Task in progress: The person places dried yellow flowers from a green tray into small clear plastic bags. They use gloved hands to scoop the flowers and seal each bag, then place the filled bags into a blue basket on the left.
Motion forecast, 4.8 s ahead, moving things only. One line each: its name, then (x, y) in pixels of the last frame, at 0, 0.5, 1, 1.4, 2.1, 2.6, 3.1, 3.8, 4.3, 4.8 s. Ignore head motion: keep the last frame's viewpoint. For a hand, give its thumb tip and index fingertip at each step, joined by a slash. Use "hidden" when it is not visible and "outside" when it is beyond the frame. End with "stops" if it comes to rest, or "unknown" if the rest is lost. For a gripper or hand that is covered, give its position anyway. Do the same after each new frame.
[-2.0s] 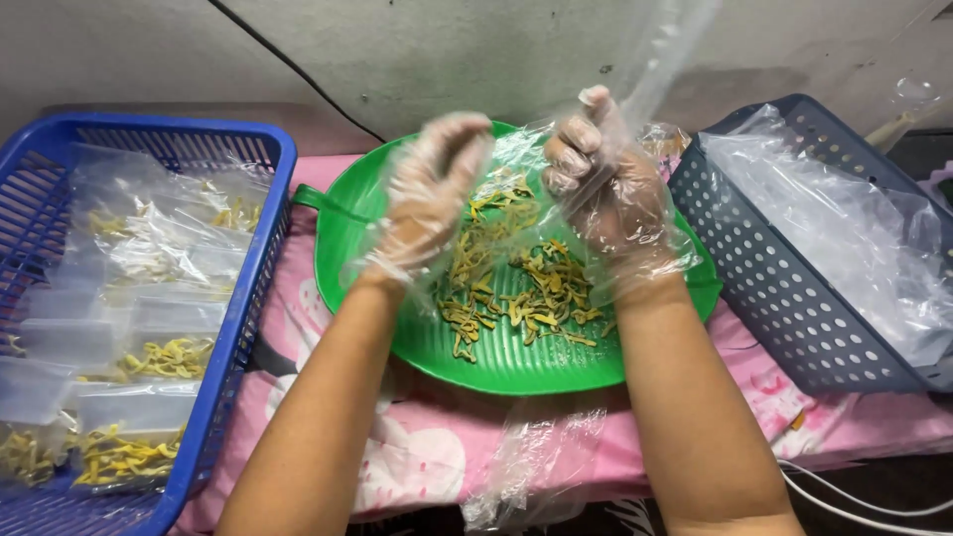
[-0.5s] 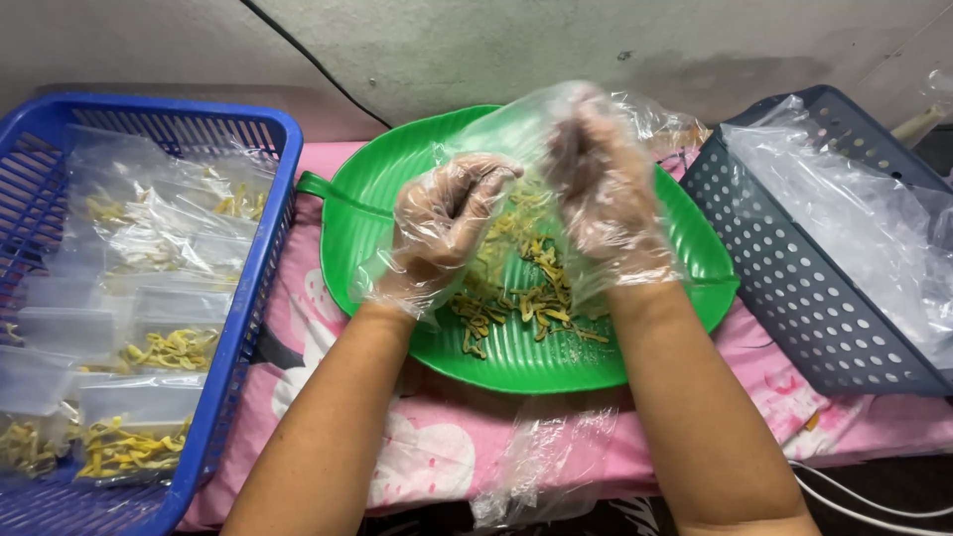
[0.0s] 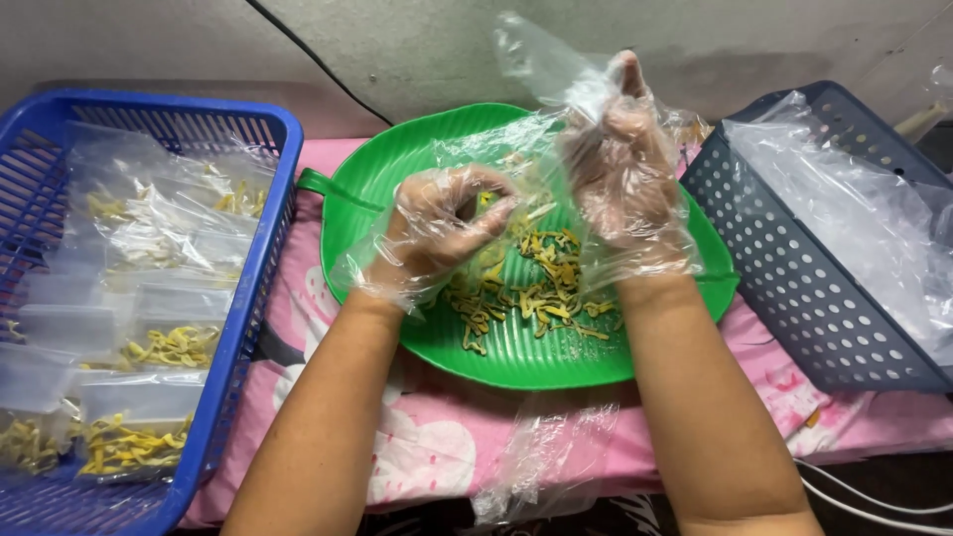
clear plastic bag of dried yellow flowers: (529, 164) (491, 151) (508, 172) (556, 154) (499, 154) (490, 171) (491, 186) (484, 179) stops
left hand: (513, 203)/(511, 198) (473, 87)/(473, 58) (603, 43)/(541, 57) (549, 196)/(537, 180) (500, 156)/(480, 153) (492, 154)/(489, 144) (479, 174)/(489, 173) (453, 177)/(457, 171) (448, 176)/(454, 168) (459, 177)/(462, 181)
right hand: (609, 106)/(619, 56) (511, 162)/(529, 105) (531, 136)/(540, 144) (634, 91)/(651, 96) (505, 182)/(514, 115) (482, 199)/(491, 174) (593, 90)/(548, 98) (595, 102)/(586, 89) (569, 121)/(550, 135) (569, 132)/(542, 171)

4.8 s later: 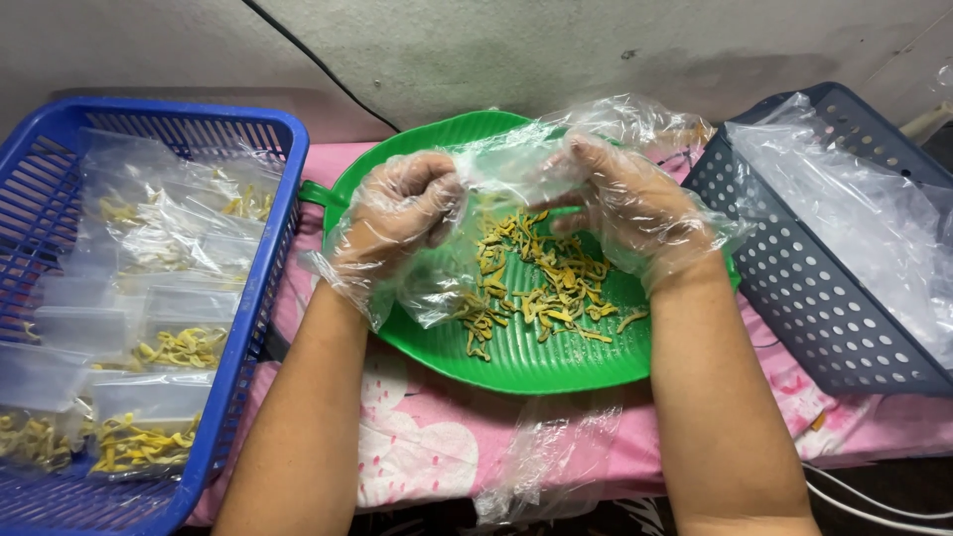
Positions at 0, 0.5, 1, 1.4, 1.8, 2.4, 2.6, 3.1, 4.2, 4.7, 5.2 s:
clear plastic bag of dried yellow flowers: (484, 186) (516, 188) (506, 180) (503, 194) (535, 178) (459, 164) (458, 166) (437, 178) (494, 184) (496, 199) (493, 214)
left hand: (462, 178)/(465, 182) (483, 207)/(476, 204) (467, 174)/(472, 180) (490, 186)/(489, 180) (512, 204)/(501, 199) (432, 130)/(430, 132) (451, 134)/(450, 129) (421, 114)/(409, 101) (491, 181)/(492, 178) (488, 210)/(502, 204) (487, 234)/(500, 227)
right hand: (571, 134)/(544, 172) (694, 90)/(668, 98) (703, 117)/(644, 134) (606, 174)/(593, 197) (725, 61)/(713, 67) (488, 174)/(492, 174) (489, 182)/(490, 179) (478, 218)/(476, 218) (488, 172)/(462, 143) (466, 161)/(456, 164) (462, 207)/(436, 190)

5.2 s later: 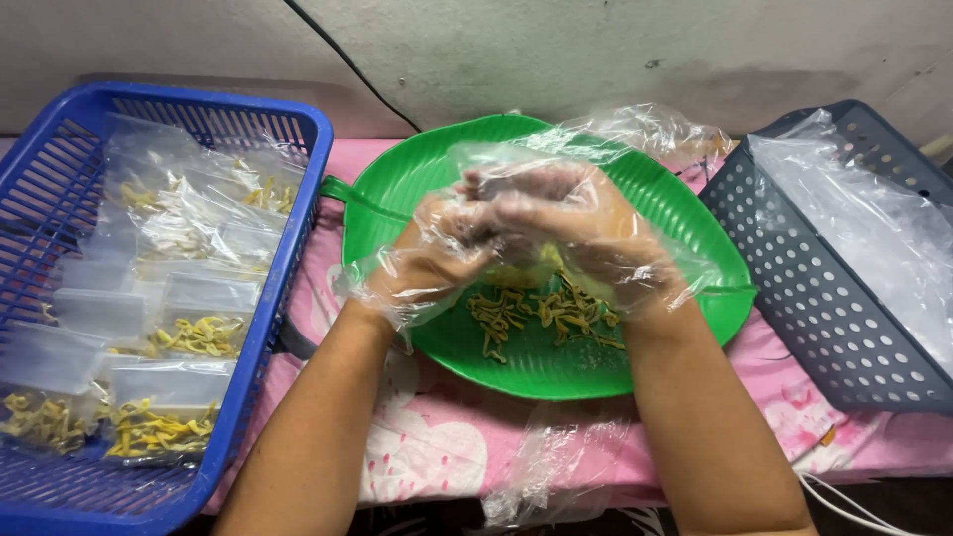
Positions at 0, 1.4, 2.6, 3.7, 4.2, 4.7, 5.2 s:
clear plastic bag of dried yellow flowers: (521, 216) (529, 179) (557, 181) (558, 161) (556, 163) (508, 142) (598, 170)
left hand: (511, 235)/(524, 229) (465, 228)/(464, 159) (530, 203)/(536, 200) (506, 199)/(520, 195) (512, 187)/(516, 194) (539, 96)/(542, 111) (570, 227)/(582, 183)
right hand: (495, 208)/(467, 190) (763, 71)/(735, 77) (589, 119)/(583, 109) (709, 83)/(701, 91) (709, 80)/(717, 62) (524, 161)/(512, 149) (654, 81)/(620, 78)

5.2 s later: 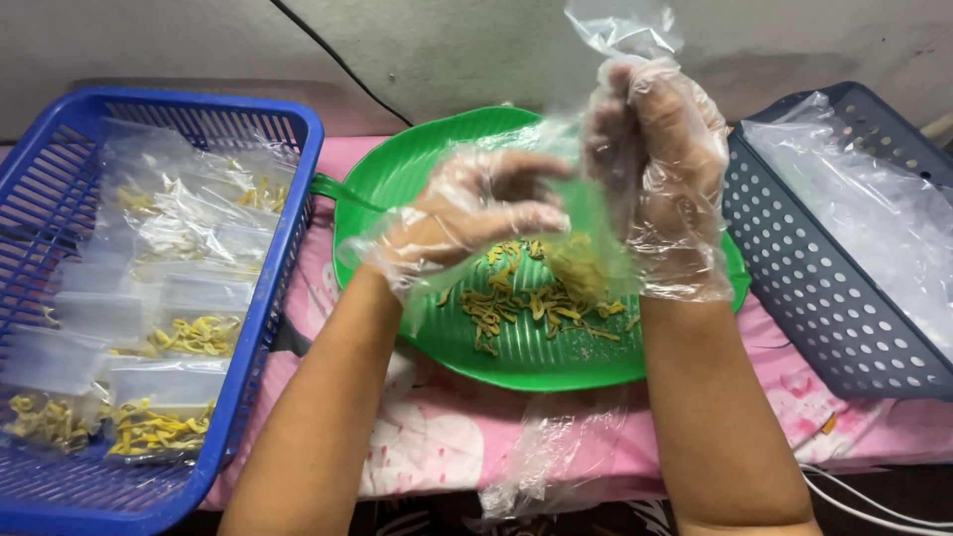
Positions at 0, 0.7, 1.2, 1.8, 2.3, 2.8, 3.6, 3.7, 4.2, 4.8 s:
clear plastic bag of dried yellow flowers: (588, 164) (531, 172) (511, 182) (515, 199) (546, 186) (543, 182) (536, 183) (536, 189) (546, 193) (533, 158)
left hand: (561, 222)/(574, 177) (512, 155)/(510, 156) (497, 163)/(498, 164) (492, 155)/(495, 168) (528, 187)/(527, 190) (522, 193)/(526, 185) (514, 184)/(514, 169) (513, 182)/(507, 167) (524, 195)/(519, 189) (498, 171)/(497, 161)
right hand: (642, 71)/(609, 68) (534, 176)/(534, 168) (507, 186)/(549, 176) (535, 176)/(536, 183) (578, 135)/(545, 123) (602, 133)/(555, 119) (606, 131)/(572, 114) (601, 138)/(564, 129) (597, 155)/(564, 139) (657, 113)/(619, 122)

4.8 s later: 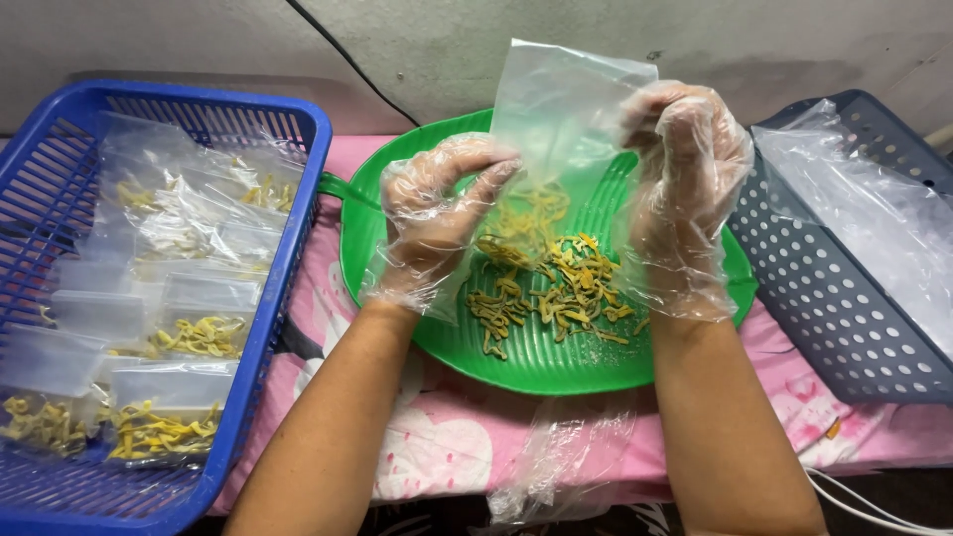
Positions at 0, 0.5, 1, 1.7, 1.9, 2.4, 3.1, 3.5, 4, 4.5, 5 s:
clear plastic bag of dried yellow flowers: (551, 156) (534, 144) (533, 153) (576, 185) (555, 181) (569, 203) (529, 186) (517, 184) (551, 169) (564, 157) (545, 166)
left hand: (513, 169)/(512, 159) (513, 158)/(509, 146) (506, 160)/(484, 110) (542, 199)/(528, 129) (532, 190)/(516, 124) (545, 211)/(542, 147) (520, 176)/(501, 120) (498, 160)/(475, 110) (525, 185)/(513, 128) (543, 203)/(542, 168) (537, 198)/(540, 190)
right hand: (682, 113)/(637, 122) (547, 158)/(543, 135) (544, 160)/(544, 144) (677, 98)/(655, 91) (623, 134)/(598, 75) (612, 120)/(623, 111) (580, 137)/(587, 84) (582, 139)/(540, 139) (593, 130)/(582, 110) (620, 106)/(611, 105) (591, 130)/(585, 104)

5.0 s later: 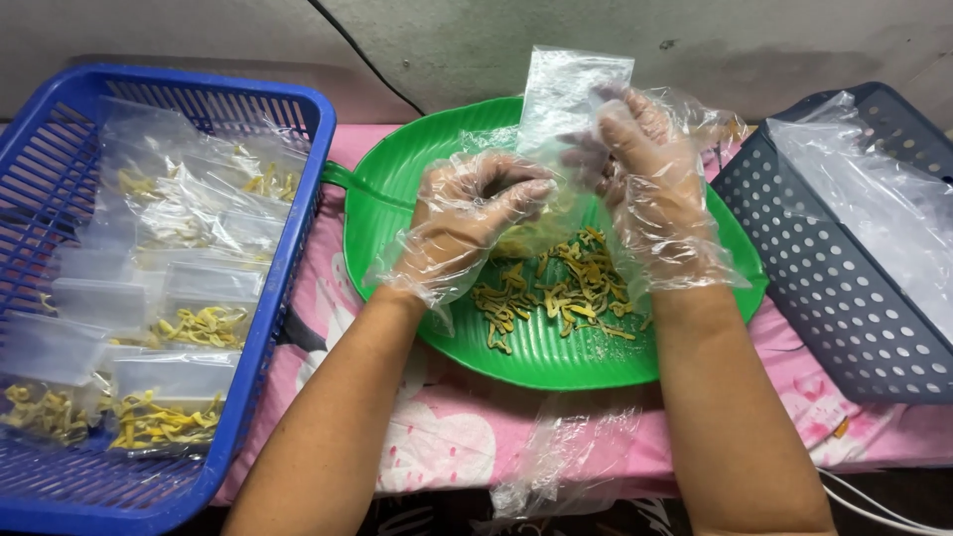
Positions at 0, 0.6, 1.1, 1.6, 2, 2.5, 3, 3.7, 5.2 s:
clear plastic bag of dried yellow flowers: (554, 156) (534, 181) (526, 172) (531, 172) (529, 180) (523, 189) (519, 191) (536, 180) (527, 173)
left hand: (545, 189)/(548, 181) (508, 149)/(507, 143) (512, 146)/(509, 133) (526, 161)/(519, 145) (521, 159)/(517, 148) (511, 148)/(502, 142) (498, 135)/(491, 133) (517, 148)/(515, 145) (496, 130)/(501, 137)
right hand: (603, 119)/(596, 93) (572, 132)/(603, 64) (577, 134)/(587, 90) (575, 128)/(581, 101) (570, 140)/(561, 118) (548, 162)/(563, 93) (551, 150)/(549, 147) (587, 124)/(581, 104) (555, 159)/(559, 141)

